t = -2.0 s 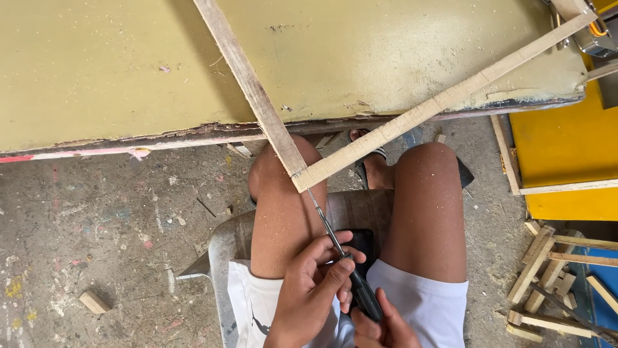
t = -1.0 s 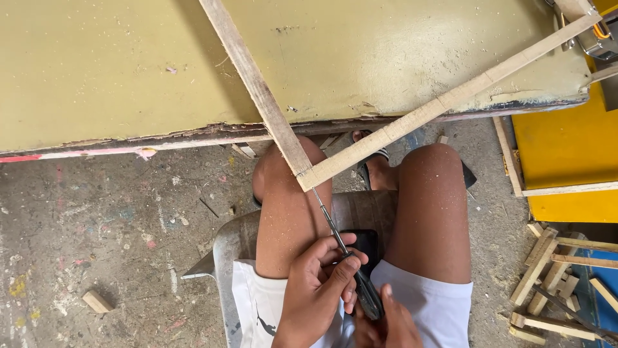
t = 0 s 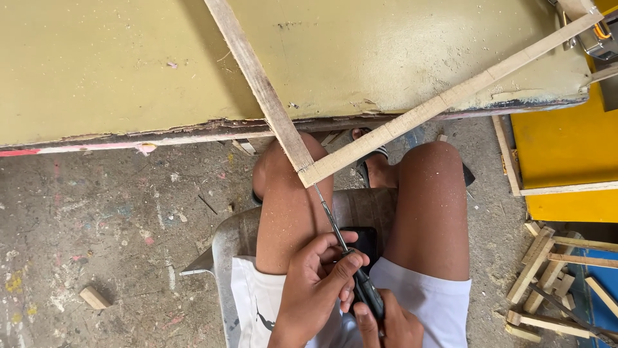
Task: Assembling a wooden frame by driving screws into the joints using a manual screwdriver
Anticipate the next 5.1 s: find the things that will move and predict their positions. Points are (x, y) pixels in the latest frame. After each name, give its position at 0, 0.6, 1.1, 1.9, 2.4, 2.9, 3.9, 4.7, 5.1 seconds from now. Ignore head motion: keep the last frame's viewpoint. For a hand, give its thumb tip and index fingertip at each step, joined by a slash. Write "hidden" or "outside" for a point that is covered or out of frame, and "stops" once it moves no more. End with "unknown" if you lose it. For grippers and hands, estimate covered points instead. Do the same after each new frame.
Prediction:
black-handled screwdriver: (354, 267) (353, 267) (349, 268) (348, 266) (346, 266) (347, 263) (348, 257) (348, 252) (344, 249)
left hand: (357, 255)/(357, 242) (353, 253)/(355, 245) (349, 252)/(353, 246) (347, 251)/(354, 247) (347, 250)/(352, 246) (345, 248)/(349, 247) (342, 245)/(349, 244) (347, 246)/(353, 240) (304, 211)/(303, 207)
right hand: (361, 305)/(364, 308) (370, 292)/(359, 315) (370, 282)/(376, 320) (374, 280)/(368, 321) (367, 284)/(369, 325) (367, 301)/(362, 311) (363, 291)/(363, 306) (385, 267)/(362, 299) (351, 282)/(364, 264)

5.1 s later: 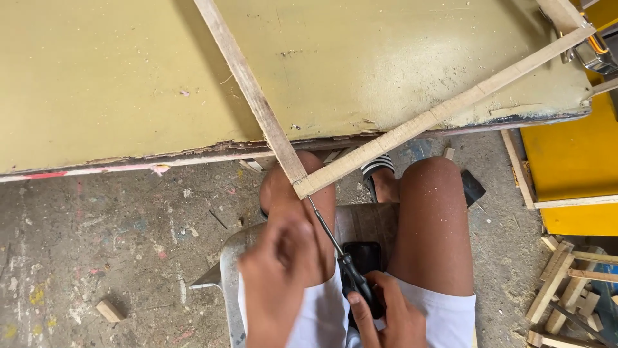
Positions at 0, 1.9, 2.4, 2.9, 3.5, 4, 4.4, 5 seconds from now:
black-handled screwdriver: (347, 263) hidden (369, 320) (364, 318) (365, 298) (358, 288) (350, 286) (344, 287)
wooden frame: (442, 112) (460, 152) (469, 150) (467, 150) (472, 149) (468, 149) (463, 147) (452, 151)
left hand: (304, 227)/(304, 222) (297, 182)/(308, 191) (304, 184)/(314, 191) (300, 185)/(311, 192) (311, 184)/(319, 190) (309, 185)/(317, 192) (322, 186)/(304, 183) (311, 192)/(295, 181)

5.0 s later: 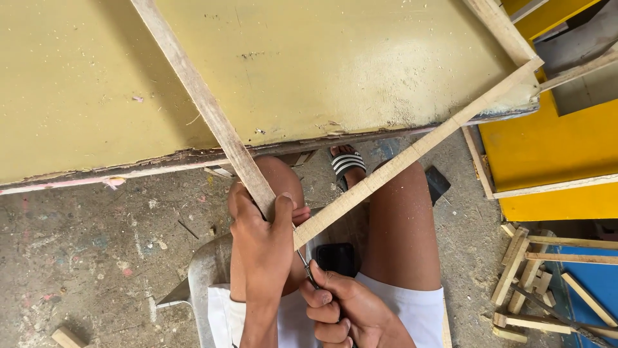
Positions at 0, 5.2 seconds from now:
wooden frame: (418, 150) (372, 197)
right hand: (312, 262)/(327, 300) (230, 278)/(260, 246)

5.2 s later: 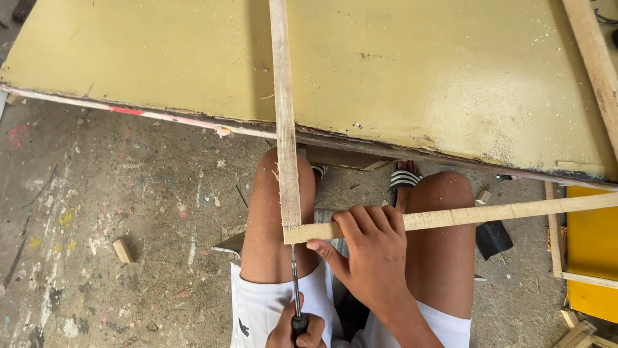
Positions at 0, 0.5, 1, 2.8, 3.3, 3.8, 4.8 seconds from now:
black-handled screwdriver: hidden (289, 307) (292, 319) (330, 314) (338, 324) (316, 321) (317, 316)
wooden frame: (464, 216) (451, 218) (473, 212) stops
right hand: (309, 242)/(338, 225) (308, 238)/(337, 223) (372, 347)/outside unknown

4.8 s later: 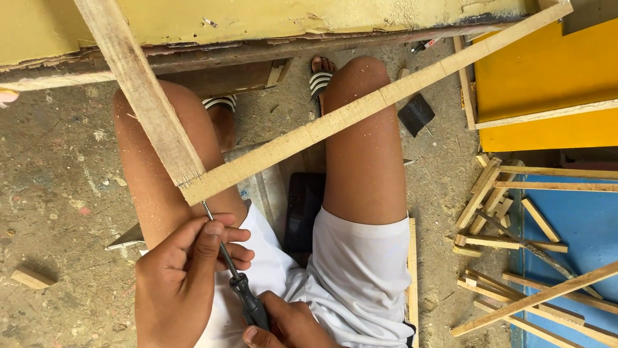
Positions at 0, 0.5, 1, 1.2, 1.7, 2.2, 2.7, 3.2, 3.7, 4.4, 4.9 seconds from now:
black-handled screwdriver: (239, 284) (239, 280) (244, 283) (253, 283) (262, 275) (260, 274) (269, 261) (267, 253) (260, 246) (257, 251) (245, 253)
left hand: (212, 226)/(236, 221) (204, 221)/(224, 221) (208, 219)/(229, 223) (218, 218)/(235, 218) (232, 210)/(248, 211) (225, 206)/(243, 210) (232, 204)/(256, 207) (240, 206)/(261, 203) (239, 205)/(260, 199) (229, 201)/(252, 213) (217, 199)/(245, 209)
right hand: (244, 328)/(267, 328) (245, 328)/(253, 303) (264, 315)/(241, 325) (263, 316)/(257, 315) (272, 270)/(267, 317) unknown

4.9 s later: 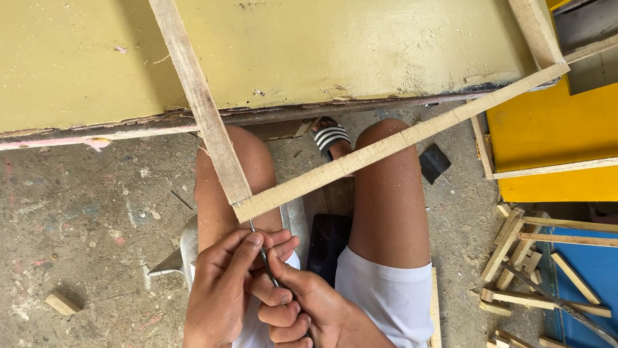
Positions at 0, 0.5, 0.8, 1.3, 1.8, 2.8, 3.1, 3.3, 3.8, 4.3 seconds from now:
black-handled screwdriver: (276, 284) (279, 283) (283, 286) (253, 320) (262, 326) (266, 327) (278, 309) (284, 301) (287, 297) (273, 299)
left hand: (257, 235)/(278, 245) (255, 236)/(280, 238) (263, 239)/(284, 246) (259, 243)/(277, 251) (252, 247)/(269, 246) (253, 248)/(273, 242) (252, 253)/(273, 241) (251, 253)/(275, 234) (265, 253)/(283, 250) (258, 252)/(276, 241)
right hand: (271, 250)/(287, 297) (270, 244)/(292, 295) (274, 248)/(296, 300) (262, 272)/(277, 302) (261, 294)/(261, 342) (257, 299)/(256, 340) (277, 277)/(270, 317) (278, 274)/(277, 309) (275, 272)/(282, 308) (254, 293)/(265, 315)

